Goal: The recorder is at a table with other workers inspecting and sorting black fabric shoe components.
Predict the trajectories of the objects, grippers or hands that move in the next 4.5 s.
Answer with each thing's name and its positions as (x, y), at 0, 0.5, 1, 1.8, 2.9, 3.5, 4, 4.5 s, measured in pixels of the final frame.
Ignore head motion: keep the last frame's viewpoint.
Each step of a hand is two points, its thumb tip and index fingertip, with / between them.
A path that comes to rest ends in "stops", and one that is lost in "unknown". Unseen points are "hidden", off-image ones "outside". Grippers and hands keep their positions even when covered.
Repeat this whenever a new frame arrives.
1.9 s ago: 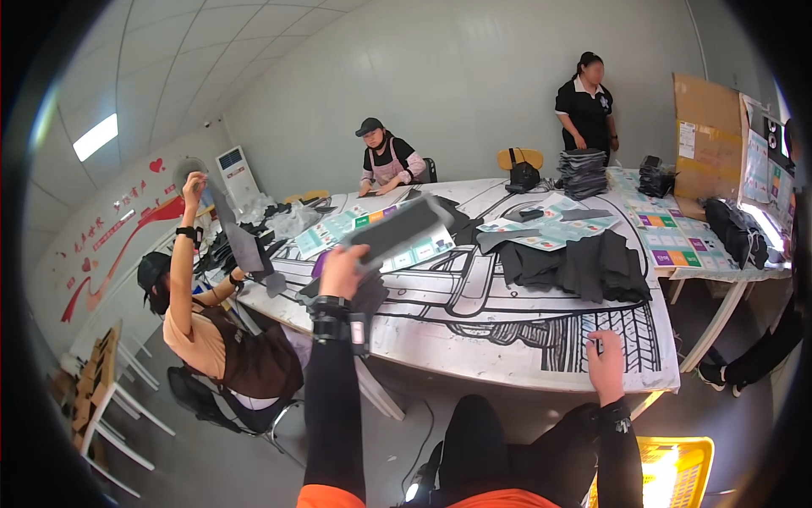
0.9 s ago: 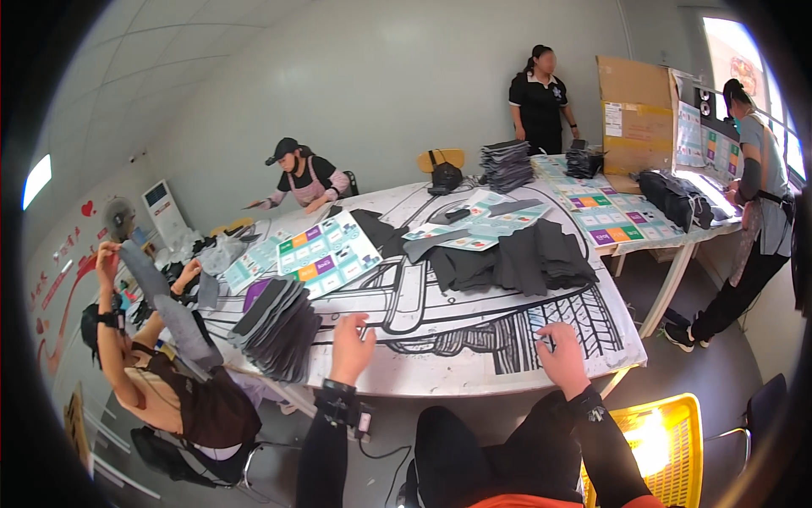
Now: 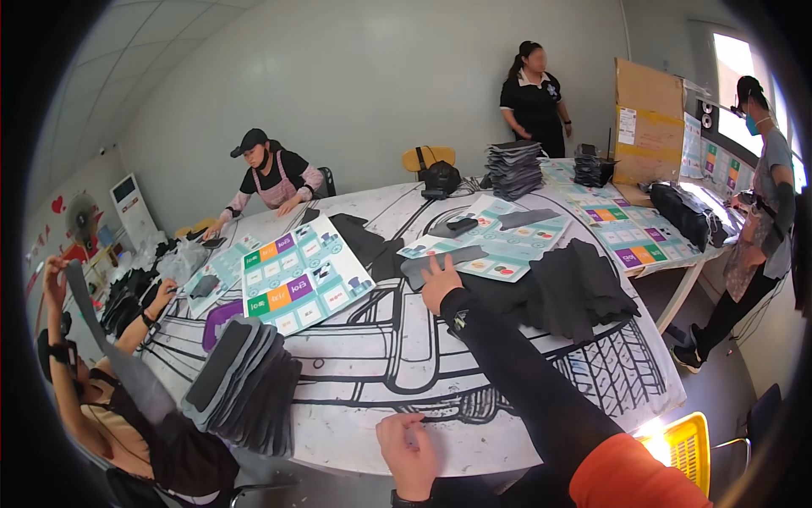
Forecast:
gray fabric backing piece: (444, 262) (422, 311) (527, 432) (529, 420) stops
black fabric panel: hidden hidden hidden hidden hidden (570, 295) (565, 289) (616, 318)
left hand: (418, 426)/(418, 421) (403, 417)/(399, 409) (424, 409)/(416, 403) (448, 433)/(450, 421) (453, 433)/(456, 436) (431, 422)/(436, 429) (430, 421)/(435, 428) (432, 422)/(432, 407)
right hand: (428, 294)/(426, 287) (437, 320)/(427, 308) (536, 426)/(540, 419) (568, 423)/(576, 411) (581, 404)/(581, 402) (594, 357)/(611, 332) (575, 306)/(574, 303) (632, 347)/(635, 335)

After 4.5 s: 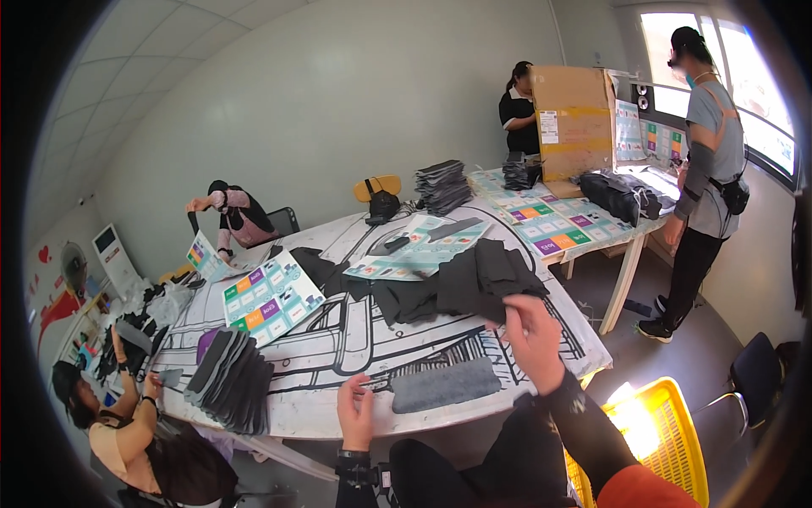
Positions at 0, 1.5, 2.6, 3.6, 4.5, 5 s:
black fabric panel: (467, 287) (449, 427) (429, 418) (436, 424) (444, 417) (443, 380)
left hand: (369, 393)/(368, 382) (409, 450)/(409, 446) (391, 443)/(393, 447) (395, 449)/(391, 456) (412, 443)/(403, 432) (405, 407)/(398, 413)
right hand: (507, 312)/(506, 302) (495, 413)/(497, 401) (609, 430)/(627, 361) (593, 414)/(583, 339) (486, 420)/(492, 397) (489, 386)/(489, 379)

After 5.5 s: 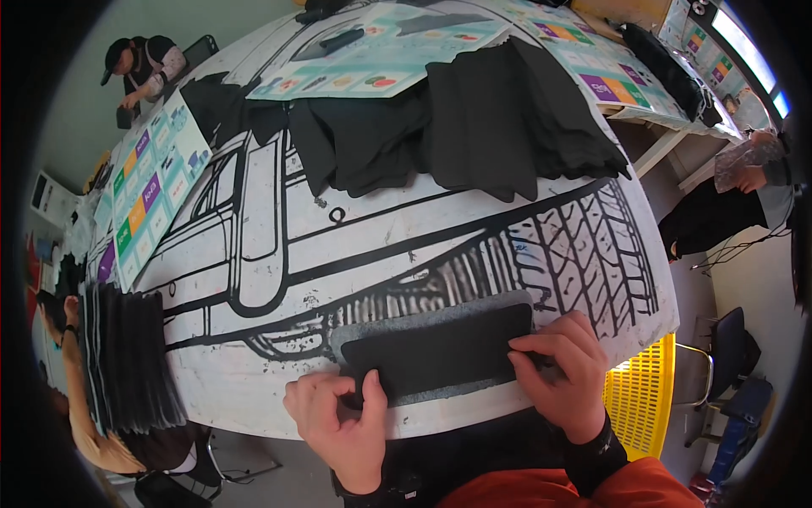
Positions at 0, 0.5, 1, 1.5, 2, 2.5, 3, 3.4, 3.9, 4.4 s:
black fabric panel: (435, 352) (436, 363) (437, 362) (438, 363) (444, 365) (452, 363) (433, 363) (434, 360) (430, 338) (430, 338)
left hand: (365, 377)/(351, 392) (366, 384)/(353, 389) (370, 380)/(354, 394) (371, 378)/(355, 392) (377, 378)/(355, 391) (378, 375)/(339, 381) (364, 373)/(334, 384) (356, 374)/(335, 382) (428, 394)/(412, 341) (450, 400)/(429, 360)
right hand: (519, 354)/(521, 344) (520, 359)/(518, 348) (520, 358)/(518, 347) (520, 359)/(518, 345) (526, 363)/(525, 348) (527, 367)/(536, 349) (527, 363)/(541, 342) (534, 360)/(549, 339) (481, 399)/(475, 349) (478, 397)/(474, 352)

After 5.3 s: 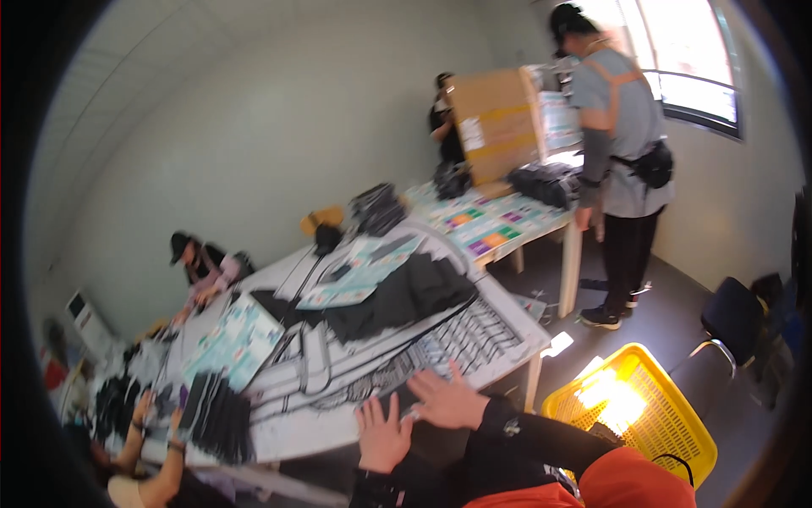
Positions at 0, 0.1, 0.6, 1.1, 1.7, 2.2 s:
gray fabric backing piece: (400, 400) (400, 400) (400, 400) (398, 406) (397, 421) (180, 382)
black fabric panel: (400, 401) (400, 401) (400, 401) (399, 407) (399, 421) (181, 381)
left hand: (410, 418)/(393, 395) (410, 417)/(395, 394) (412, 417)/(390, 396) (359, 445)/(370, 449) (374, 431)/(378, 433) (167, 395)/(166, 401)
right hand: (417, 408)/(414, 382) (418, 408)/(416, 379) (426, 406)/(420, 378) (421, 425)/(407, 402) (421, 431)/(402, 416) (443, 372)/(438, 368)

